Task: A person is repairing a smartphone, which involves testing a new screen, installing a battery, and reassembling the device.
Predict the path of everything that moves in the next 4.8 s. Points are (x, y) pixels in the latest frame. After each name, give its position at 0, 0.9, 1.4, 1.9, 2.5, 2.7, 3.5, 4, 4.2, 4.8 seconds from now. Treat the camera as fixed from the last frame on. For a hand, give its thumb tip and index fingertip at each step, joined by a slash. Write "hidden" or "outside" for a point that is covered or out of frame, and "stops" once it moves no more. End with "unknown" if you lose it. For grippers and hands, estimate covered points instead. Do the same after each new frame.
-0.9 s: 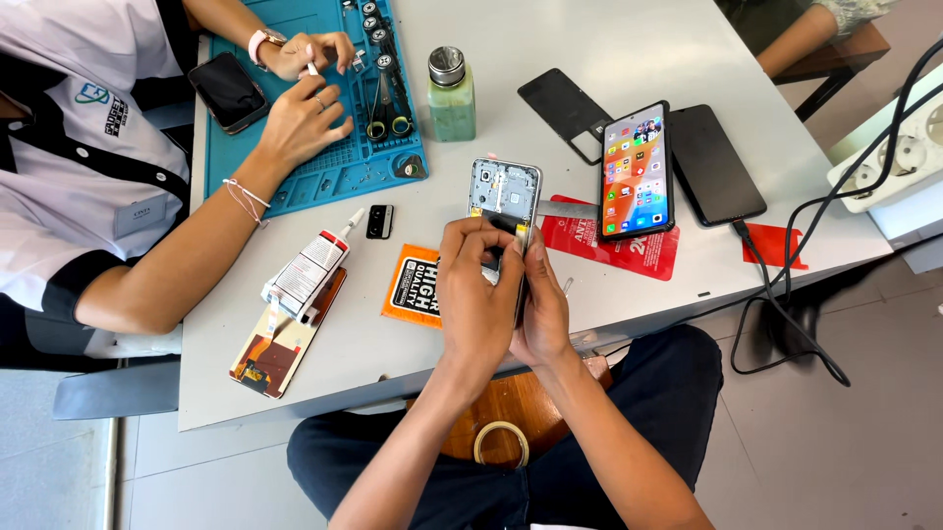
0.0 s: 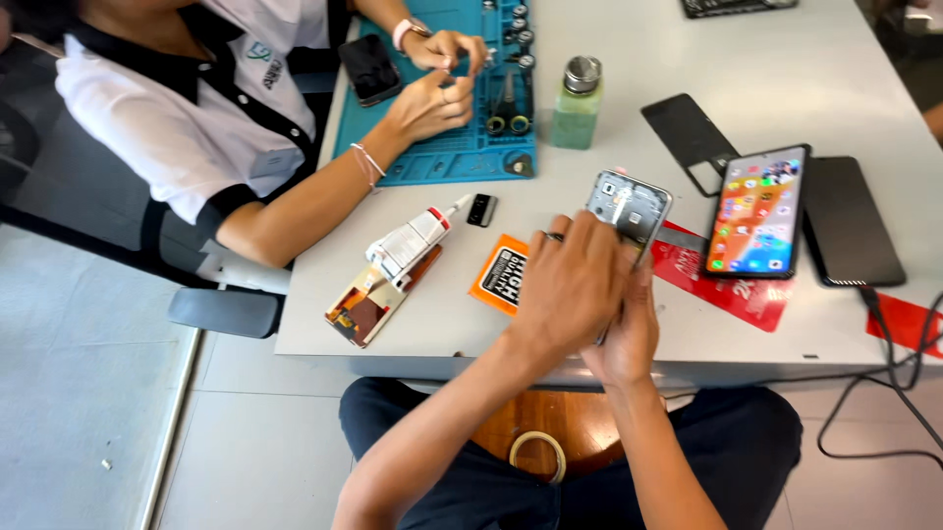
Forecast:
opened smartphone with exposed internals: (622, 236) (612, 251) (617, 253) (620, 256) (617, 255) (613, 256) (619, 261) (596, 277) (605, 264) (607, 265)
orange LCD screen box: (516, 280) (516, 280) (516, 280) (516, 280) (516, 280) (516, 280) (557, 295) (532, 280) stops
left hand: (633, 247)/(604, 252) (636, 252)/(588, 213) (628, 274)/(583, 225) (586, 269)/(567, 233) (566, 317)/(569, 271) (567, 333)/(570, 284) (534, 308)/(520, 277) (573, 294)/(572, 265) (569, 282)/(577, 255) (577, 310)/(579, 262)
right hand: (652, 269)/(639, 230) (651, 263)/(627, 242) (651, 264)/(639, 233) (661, 260)/(618, 230) (623, 269)/(623, 222) (621, 269)/(620, 223) (623, 275)/(605, 251) (594, 288)/(593, 259) (597, 280)/(602, 251) (596, 279)/(605, 241)

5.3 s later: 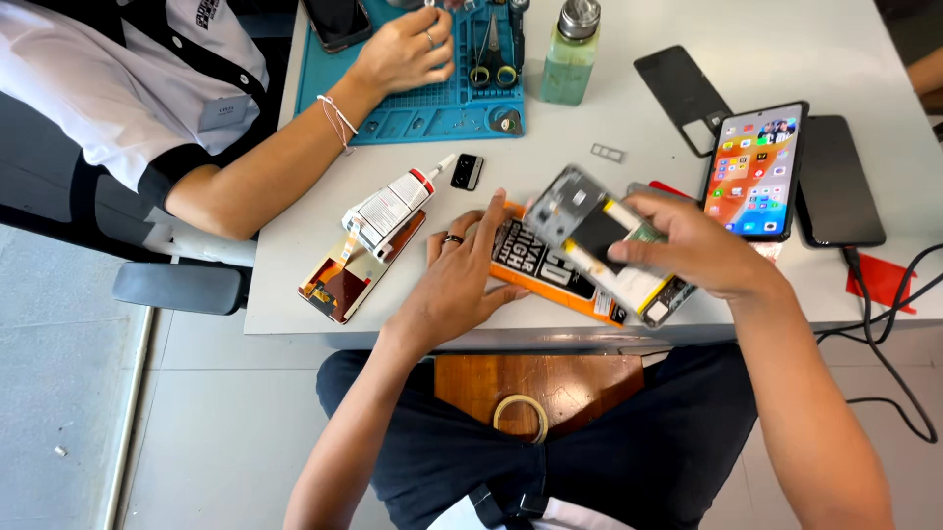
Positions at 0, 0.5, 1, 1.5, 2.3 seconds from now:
opened smartphone with exposed internals: (607, 244) (541, 242) (538, 249) (532, 251) (542, 249)
orange LCD screen box: (553, 269) (547, 269) (543, 254) (536, 254) (548, 252)
left hand: (531, 289)/(500, 190) (524, 299)/(482, 195) (516, 299)/(495, 218) (518, 296)/(479, 208) (519, 294)/(485, 208)
right hand: (612, 255)/(602, 233) (546, 287)/(534, 206) (563, 240)/(554, 197) (476, 175)/(458, 153) (629, 134)/(620, 145)

